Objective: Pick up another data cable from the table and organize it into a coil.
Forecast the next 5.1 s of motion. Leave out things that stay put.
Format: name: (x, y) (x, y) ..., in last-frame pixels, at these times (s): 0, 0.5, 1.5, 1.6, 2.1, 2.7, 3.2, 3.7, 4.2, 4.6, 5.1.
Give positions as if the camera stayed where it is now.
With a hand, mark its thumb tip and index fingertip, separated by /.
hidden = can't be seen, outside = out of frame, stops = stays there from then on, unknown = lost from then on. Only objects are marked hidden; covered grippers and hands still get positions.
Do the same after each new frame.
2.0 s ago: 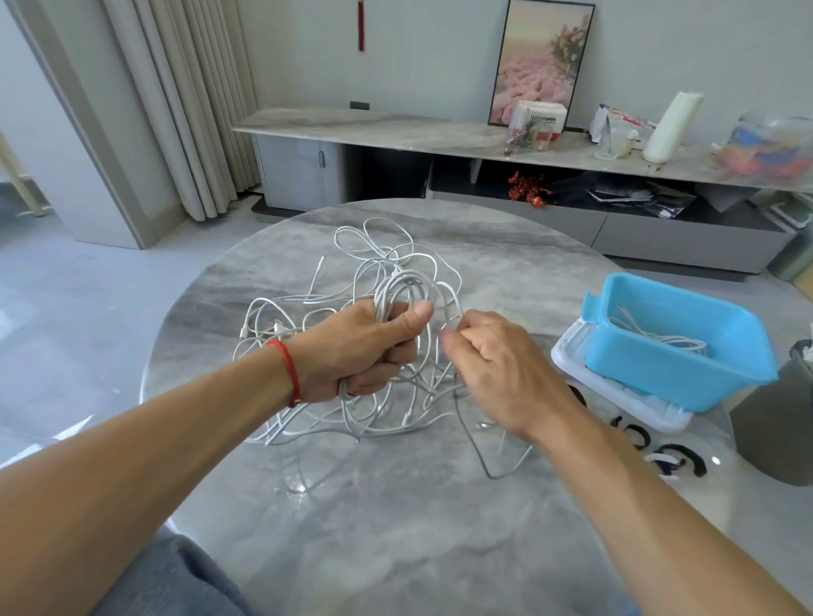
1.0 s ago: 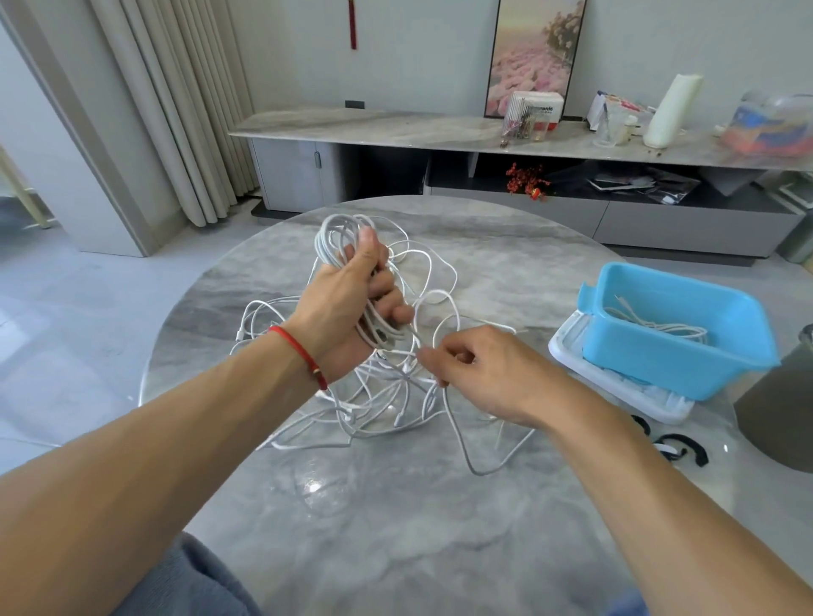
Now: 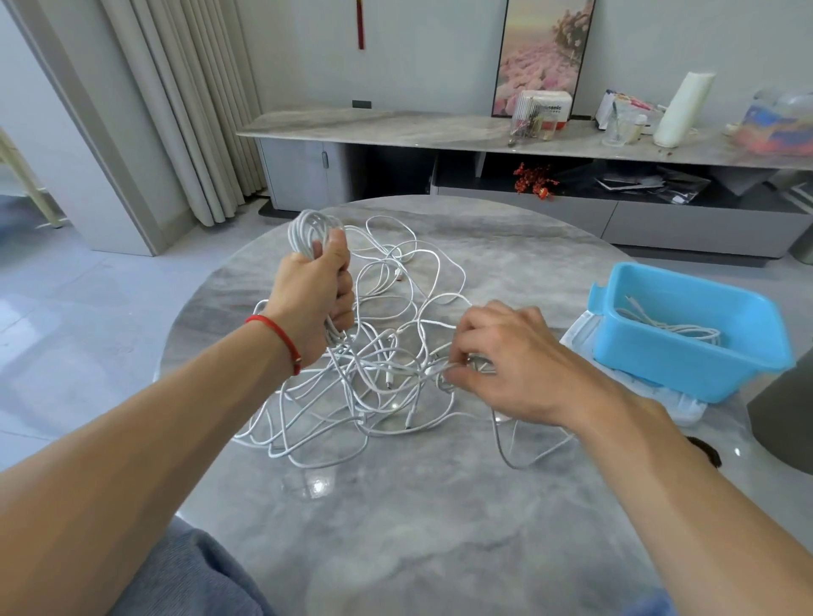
white data cable, coiled: (321, 269) (387, 329) (406, 362) (387, 339) (396, 312) (360, 294) (369, 296) (345, 287) (354, 300) (373, 321) (403, 351)
left hand: (344, 229)/(339, 265) (431, 313)/(401, 340) (449, 386)/(414, 397) (433, 337)/(398, 366) (431, 265)/(426, 300) (386, 286)/(371, 315) (401, 281)/(390, 307) (379, 270)/(371, 300) (391, 267)/(387, 298) (416, 283)/(406, 316) (445, 324)/(445, 355)
right hand: (439, 373)/(454, 375) (410, 388)/(425, 399) (445, 364)/(486, 380) (458, 359)/(489, 379) (437, 341)/(450, 385) (463, 310)/(461, 330) (505, 288)/(507, 319) (521, 301)/(522, 333) (441, 396)/(476, 409) (444, 323)/(459, 357) (469, 310)/(468, 352)

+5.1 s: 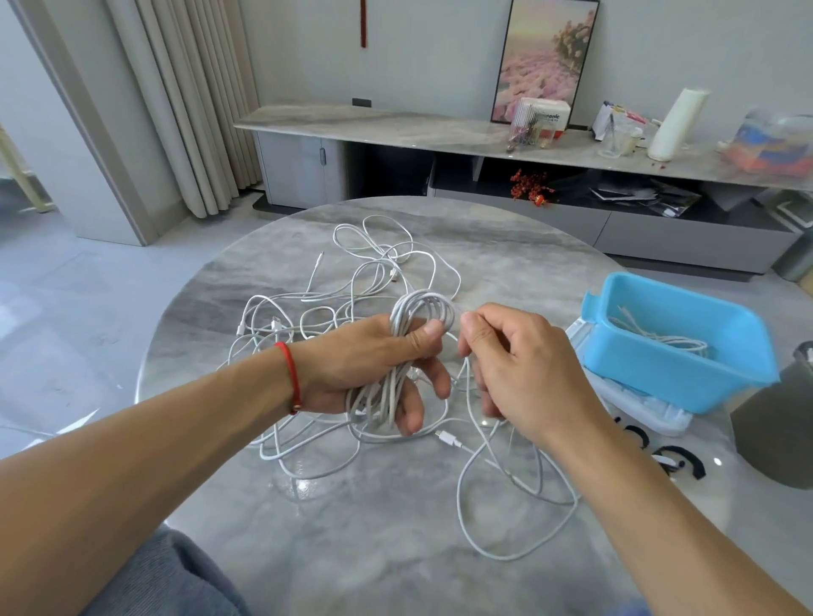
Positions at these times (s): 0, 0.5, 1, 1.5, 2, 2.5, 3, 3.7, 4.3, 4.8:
white data cable, coiled: (400, 353) (425, 357) (396, 308) (382, 336) (415, 366) (412, 375) (418, 373) (457, 377) (531, 347) (546, 361)
left hand: (444, 327)/(442, 358) (465, 336)/(480, 369) (435, 268)/(425, 298) (424, 310)/(418, 333) (458, 297)/(449, 378) (466, 392)/(432, 397) (489, 391)/(472, 396) (483, 408)/(468, 416) (506, 355)/(502, 331) (538, 377)/(527, 386)
right hand: (468, 314)/(466, 356) (470, 313)/(471, 331) (451, 320)/(441, 356) (403, 373)/(408, 381) (419, 353)/(481, 347) (464, 361)/(475, 360) (458, 334)/(485, 330) (436, 291)/(448, 354) (534, 302)/(521, 328) (587, 317)/(551, 359)

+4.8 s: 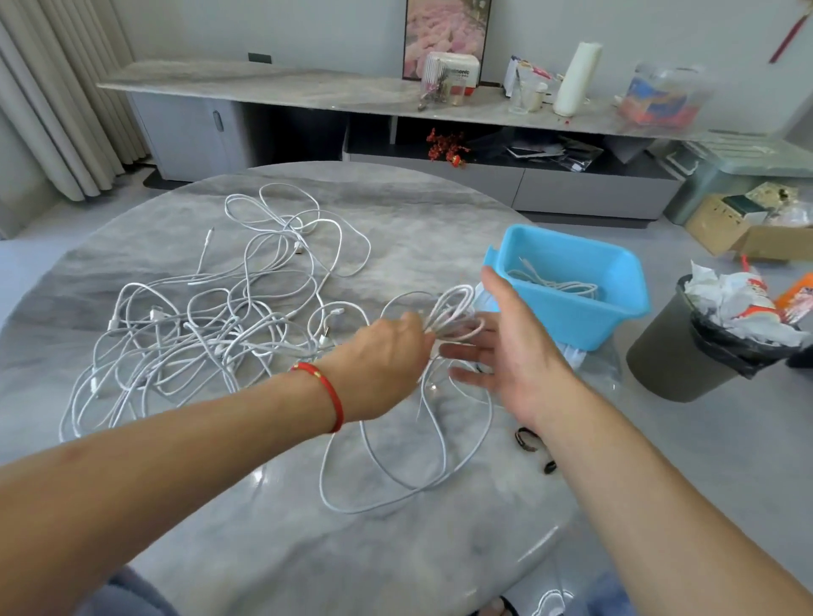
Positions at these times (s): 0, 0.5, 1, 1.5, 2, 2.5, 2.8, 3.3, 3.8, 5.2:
white data cable, coiled: (438, 320) (398, 323) (390, 313) (388, 306) (401, 304) (402, 298) (403, 297) (379, 273) (421, 296) (437, 378)
thin white zip tie: hidden hidden hidden hidden (395, 310) (394, 302) (400, 302) (385, 299) (442, 335) (416, 339)
left hand: (431, 337)/(421, 348) (395, 327)/(380, 356) (389, 317)/(369, 344) (387, 315)/(369, 341) (387, 323)/(377, 347) (412, 311)/(393, 341) (409, 303)/(418, 341) (371, 263)/(355, 292) (406, 278)/(380, 316) (429, 351)/(396, 384)
right hand: (473, 272)/(444, 318) (492, 359)/(481, 360) (438, 368)/(479, 368) (488, 336)/(495, 348) (401, 306)/(399, 325) (411, 307)/(411, 325) (412, 307)/(414, 328) (414, 325)/(410, 350) (426, 354)/(428, 361) (445, 337)/(414, 321)

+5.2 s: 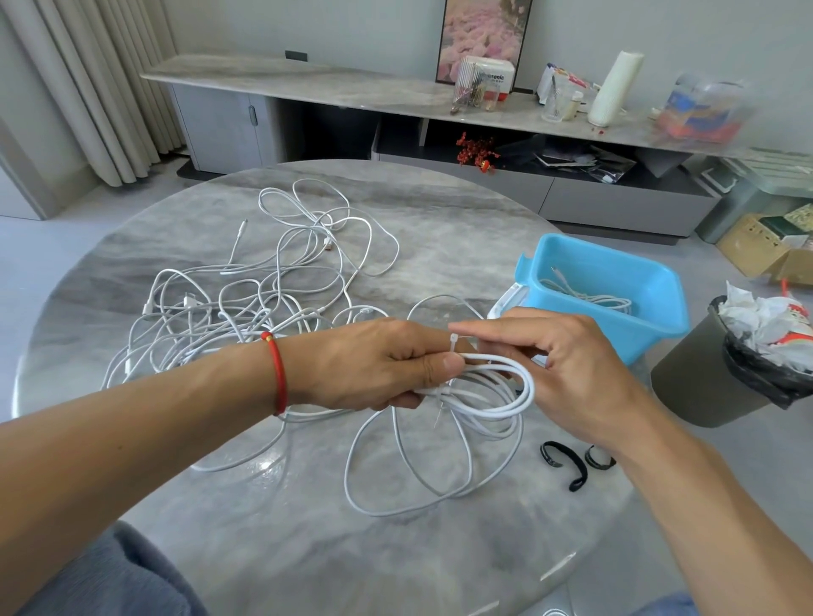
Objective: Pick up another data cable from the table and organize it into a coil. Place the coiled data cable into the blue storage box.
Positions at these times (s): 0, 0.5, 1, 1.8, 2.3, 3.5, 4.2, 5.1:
white data cable, coiled: (473, 384) (471, 390) (472, 403) (460, 429) (471, 416) (413, 310) (425, 322) (601, 292)
thin white zip tie: (453, 343) (452, 348) (453, 355) (454, 382) (460, 376) (408, 367) (442, 348) hidden
left hand: (468, 356)/(433, 387) (466, 364)/(429, 394) (462, 370)/(469, 400) (462, 395)/(449, 437) (466, 408)/(439, 399) (422, 305)/(404, 320) (415, 331)/(400, 324) (609, 272)/(611, 271)
right hand: (480, 342)/(451, 324) (477, 345)/(449, 328) (476, 349)/(450, 333) (467, 399)/(445, 369) (458, 356)/(462, 364) (422, 358)/(417, 380) (460, 357)/(466, 390) (674, 302)/(644, 297)

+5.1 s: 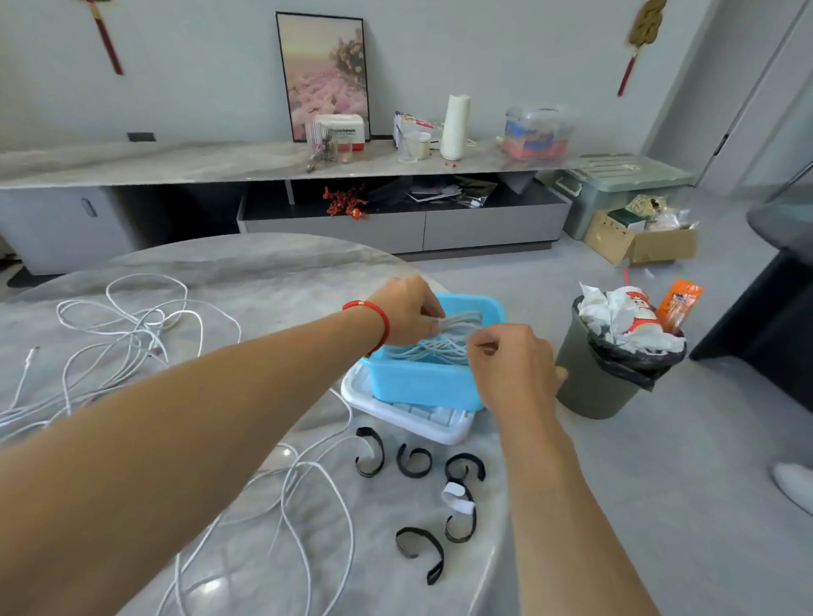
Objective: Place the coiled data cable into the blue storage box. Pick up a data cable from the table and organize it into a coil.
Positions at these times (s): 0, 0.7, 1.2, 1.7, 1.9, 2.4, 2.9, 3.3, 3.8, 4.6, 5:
white data cable, coiled: (438, 340) (452, 350) stops
long white data cable: (273, 514) (273, 514) (273, 514) (302, 493) (259, 465) (227, 482) (268, 437) (233, 429) (268, 430) (257, 412) (269, 419)
left hand: (433, 322)/(440, 319) (419, 363)/(438, 369) (265, 371)/(287, 371) outside/(210, 560) (118, 526)/(169, 507) (169, 500)/(162, 389) (195, 454)/(216, 445) (166, 425)/(168, 428) (183, 446)/(195, 439) (145, 441)/(165, 413) (128, 426)/(116, 420)
right hand: (492, 342)/(469, 342) (516, 325)/(503, 332) (363, 362)/(351, 363) (288, 463)/(286, 450) (246, 426)/(251, 426) (131, 395)/(219, 413) (187, 339)/(209, 380) (128, 452)/(177, 487) (179, 394)/(209, 382) (177, 348)/(155, 402) (205, 357)/(221, 381)

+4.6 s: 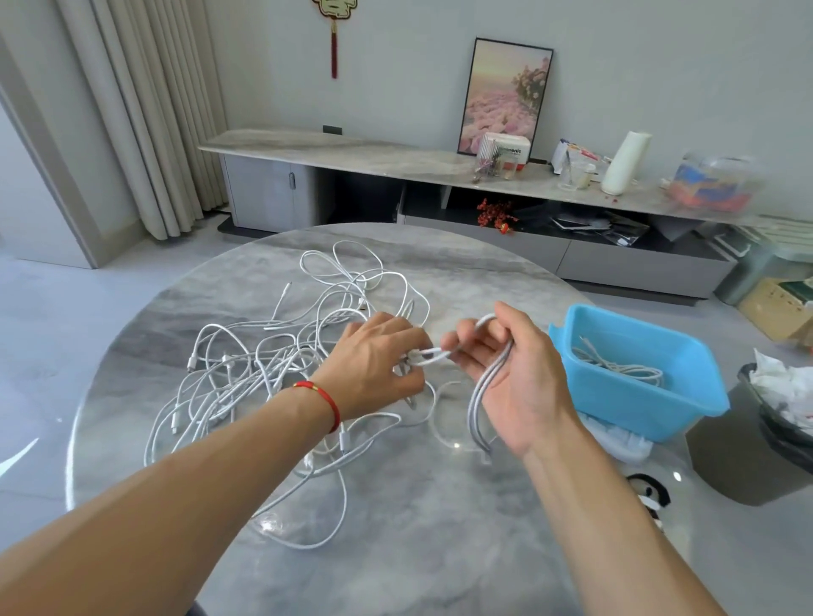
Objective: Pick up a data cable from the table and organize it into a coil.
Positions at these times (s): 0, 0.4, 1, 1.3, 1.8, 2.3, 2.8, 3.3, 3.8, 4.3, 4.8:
long white data cable: (480, 375) (483, 384) (467, 389) (485, 374) (467, 372) (477, 364) (483, 390) (428, 380) (501, 377) (432, 451) (439, 458)
left hand: (416, 369)/(422, 353) (396, 355)/(382, 348) (396, 358)/(399, 328) (403, 352)/(408, 334) (400, 355)/(424, 311) (436, 364)/(431, 344) (394, 381)/(386, 364) (397, 374)/(384, 366) (378, 368)/(373, 358) (378, 384)/(383, 365) (383, 388)/(386, 375)
right hand: (487, 303)/(489, 338) (498, 316)/(520, 337) (440, 362)/(441, 376) (475, 330)/(486, 353) (456, 334)/(467, 356) (474, 327)/(486, 355) (477, 326)/(500, 357) (391, 379)/(418, 388) (486, 333)/(515, 361) (383, 386)/(412, 422) (447, 306)/(454, 370)

